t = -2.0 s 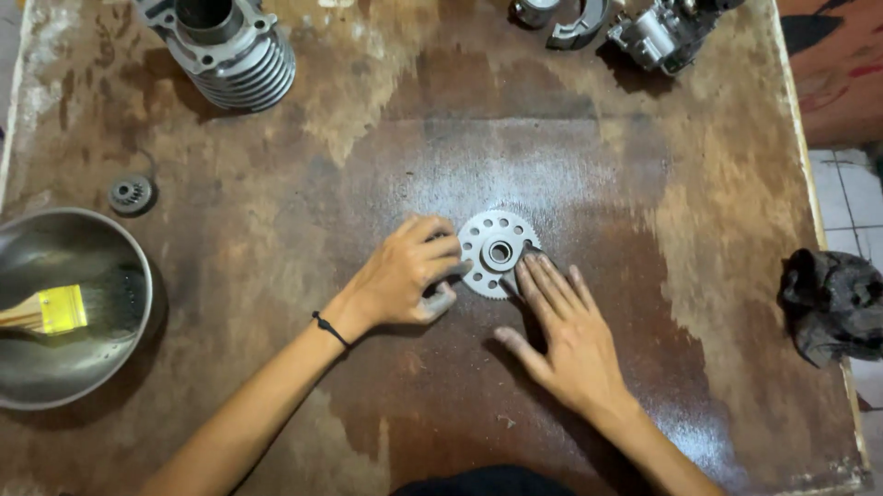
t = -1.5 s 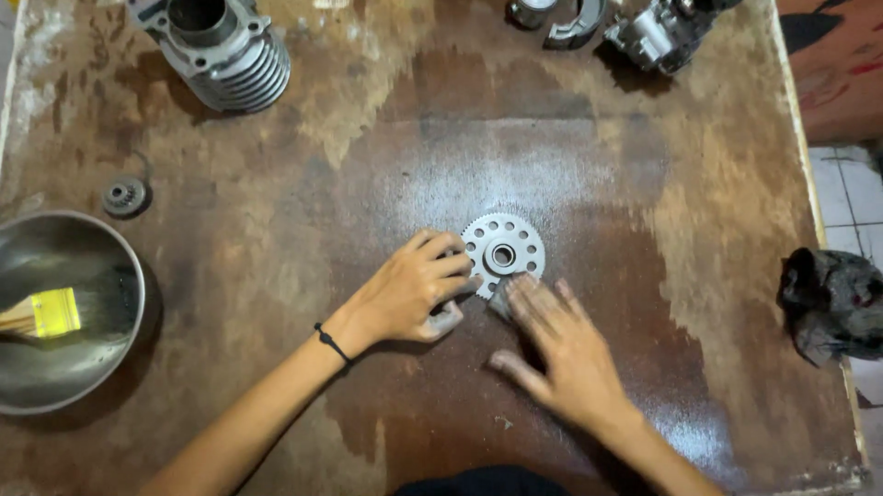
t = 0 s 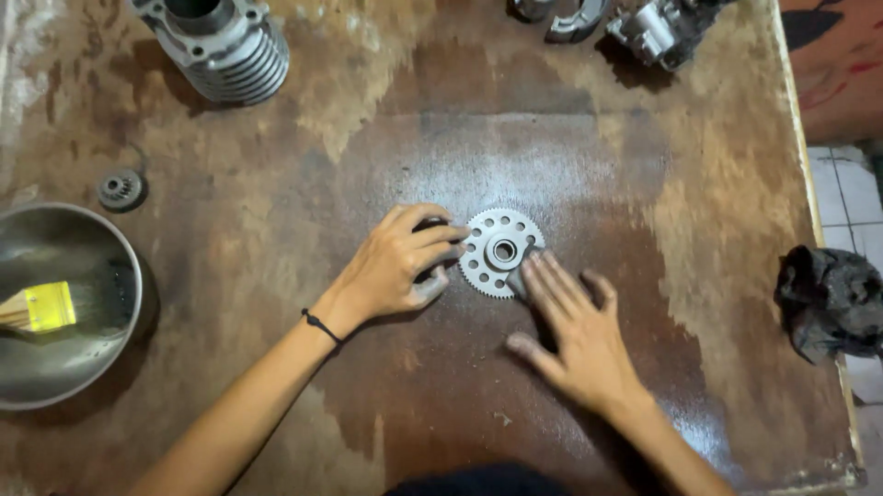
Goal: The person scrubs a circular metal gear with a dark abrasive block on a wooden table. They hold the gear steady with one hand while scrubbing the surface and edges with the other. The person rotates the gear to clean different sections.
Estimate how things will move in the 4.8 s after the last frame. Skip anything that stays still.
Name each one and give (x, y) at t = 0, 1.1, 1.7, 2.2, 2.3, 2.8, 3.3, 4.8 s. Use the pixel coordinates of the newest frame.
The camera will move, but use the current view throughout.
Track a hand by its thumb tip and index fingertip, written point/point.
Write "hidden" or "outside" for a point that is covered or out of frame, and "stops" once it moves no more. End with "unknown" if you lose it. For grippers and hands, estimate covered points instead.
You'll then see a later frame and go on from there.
large perforated silver gear: (502, 252) (503, 253) (505, 242) (502, 238) (501, 240) (494, 230) (495, 227) (493, 235)
dark abrasive block: (524, 273) (537, 251) (538, 256) (536, 239) (535, 228) (519, 257) (526, 237) (495, 287)
left hand: (442, 273)/(456, 250) (445, 268)/(460, 251) (477, 255)/(452, 186) (505, 264)/(500, 237) (506, 262)/(498, 236) (465, 245)/(495, 232) (494, 249)/(491, 226) (453, 256)/(489, 234)
right hand: (507, 338)/(528, 261) (516, 319)/(536, 243) (526, 327)/(537, 249) (520, 308)/(537, 231) (510, 307)/(534, 224) (506, 338)/(521, 251) (501, 322)/(526, 230) (488, 378)/(492, 284)

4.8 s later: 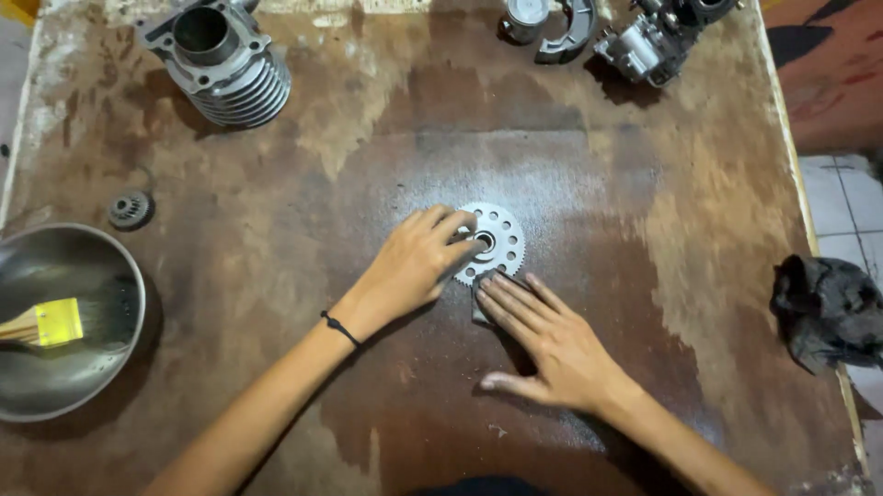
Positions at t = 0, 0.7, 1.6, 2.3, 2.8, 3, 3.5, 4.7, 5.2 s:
dark abrasive block: (486, 295) (508, 252) (507, 261) (484, 293) (510, 260) (494, 276) (486, 292) stops
left hand: (445, 264)/(479, 242) (454, 271)/(441, 227) (462, 288)/(442, 237) (427, 267)/(439, 241) (431, 274)/(438, 249) (431, 273)/(437, 249) (434, 275)/(441, 255) (441, 289)/(449, 266) (443, 292)/(451, 267)
right hand: (480, 385)/(483, 292) (493, 328)/(509, 244) (489, 342)/(505, 254) (475, 378)/(484, 286) (491, 337)/(512, 253) (487, 349)/(495, 270) (483, 376)/(485, 285) (487, 369)/(481, 292) (481, 367)/(484, 283)

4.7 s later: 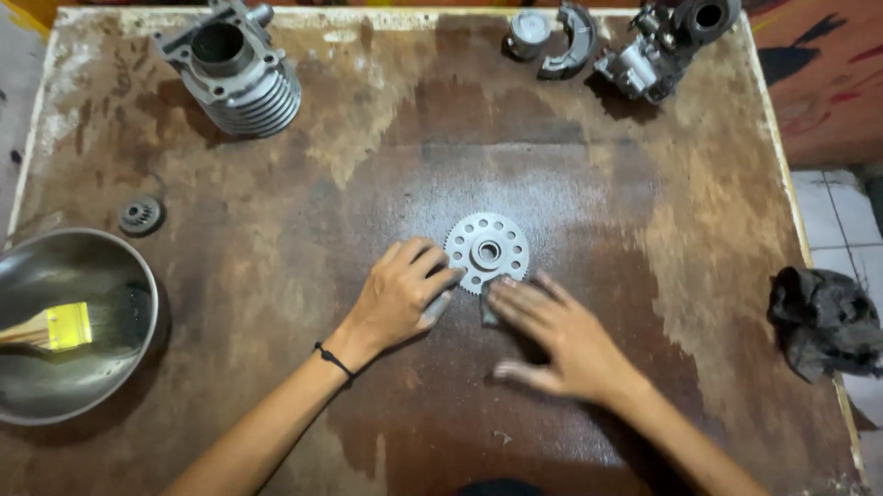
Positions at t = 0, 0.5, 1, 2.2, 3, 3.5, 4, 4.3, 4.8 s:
dark abrasive block: (494, 299) (497, 294) (516, 261) (514, 263) (502, 283) (494, 298) (513, 275) stops
left hand: (449, 294)/(457, 272) (451, 297)/(459, 273) (448, 296)/(457, 272) (447, 295)/(453, 270) (448, 296)/(460, 267) (462, 301)/(490, 252) (470, 296)/(493, 255) stops
right hand: (493, 374)/(488, 297) (487, 371)/(491, 288) (497, 337)/(513, 255) (499, 334)/(516, 257) (495, 354)/(497, 278) (491, 378)/(495, 292) (499, 348)/(510, 270) (498, 349)/(507, 270) (506, 343)/(512, 274)

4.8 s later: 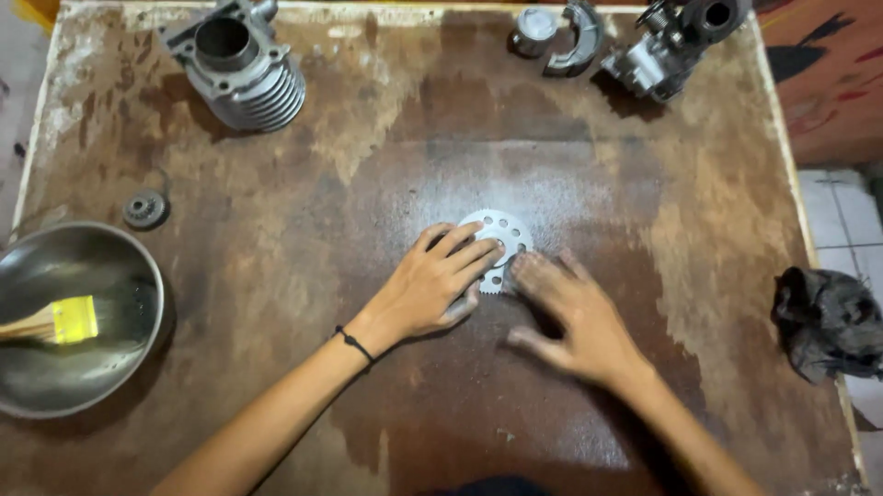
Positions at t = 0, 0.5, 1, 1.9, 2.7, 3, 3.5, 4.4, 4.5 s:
dark abrasive block: (516, 273) (505, 279) (522, 250) (522, 252) (501, 287) (509, 277) (515, 271) (514, 270) (501, 286)
left hand: (473, 290)/(498, 248) (475, 285)/(496, 245) (475, 283)/(500, 243) (473, 284)/(499, 244) (473, 284)/(498, 245) (472, 282)/(497, 245) (475, 282)/(501, 244) (450, 250)/(460, 218) (449, 250)/(459, 220)
right hand: (510, 338)/(517, 269) (490, 358)/(507, 270) (502, 327)/(523, 242) (508, 327)/(524, 244) (499, 358)/(499, 285) (510, 347)/(510, 274) (503, 351)/(517, 263) (500, 345)/(514, 267) (496, 364)/(500, 281)

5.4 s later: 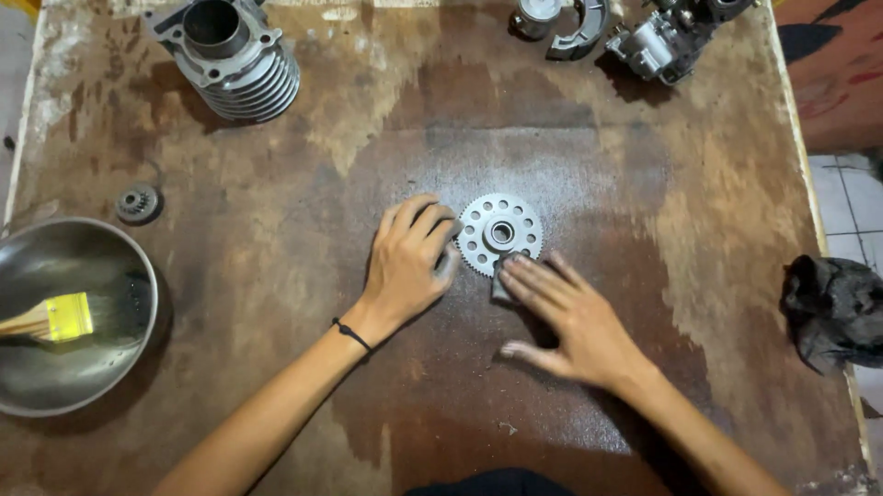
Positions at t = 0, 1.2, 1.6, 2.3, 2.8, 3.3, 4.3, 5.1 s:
dark abrasive block: (505, 274) (507, 278) (507, 282) (523, 263) (513, 280) (541, 246) (532, 262) (525, 255)
left hand: (449, 243)/(451, 227) (454, 251)/(464, 211) (456, 254)/(468, 208) (462, 261)/(473, 220) (460, 260)/(476, 214) (482, 291)/(514, 242) (488, 274)/(502, 242) (478, 279)/(498, 242)
right hand: (499, 353)/(501, 269) (502, 358)/(508, 272) (506, 352)/(509, 279) (519, 329)/(523, 255) (510, 360)/(513, 273) (524, 317)/(542, 237) (518, 338)/(531, 252) (517, 323)/(528, 247)

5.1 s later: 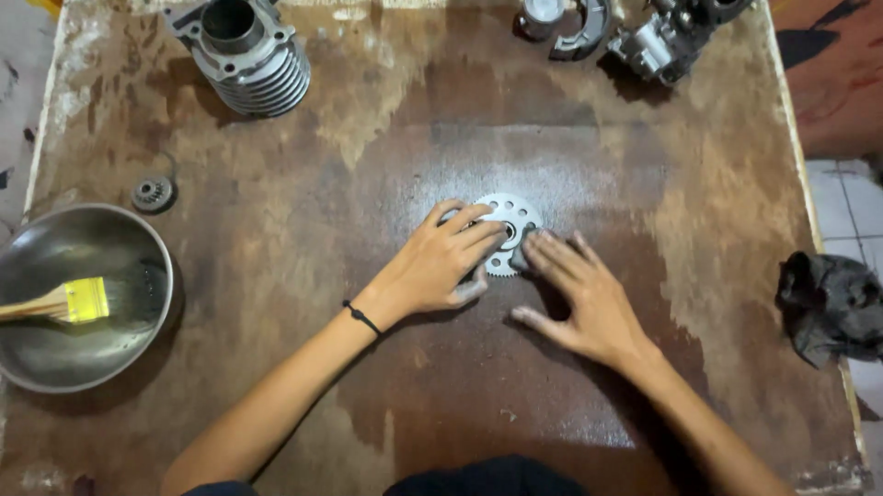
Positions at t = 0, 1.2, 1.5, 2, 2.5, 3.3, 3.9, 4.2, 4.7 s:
dark abrasive block: (526, 249) (526, 257) (504, 279) (502, 277) (509, 268) (459, 275) (464, 267) (463, 273) (465, 263)
left hand: (480, 273)/(500, 236) (469, 277)/(496, 241) (457, 275)/(488, 244) (477, 281)/(486, 231) (461, 281)/(461, 217) (429, 259)/(446, 237) (487, 224)/(498, 192) (498, 240)/(522, 131) (502, 247)/(521, 128)
right hand: (516, 315)/(529, 242) (513, 316)/(531, 250) (499, 344)/(508, 274) (491, 352)/(502, 269) (496, 339)/(512, 260) (443, 335)/(469, 265) (451, 330)/(469, 256) (449, 355)/(469, 267) (441, 335)/(472, 249)

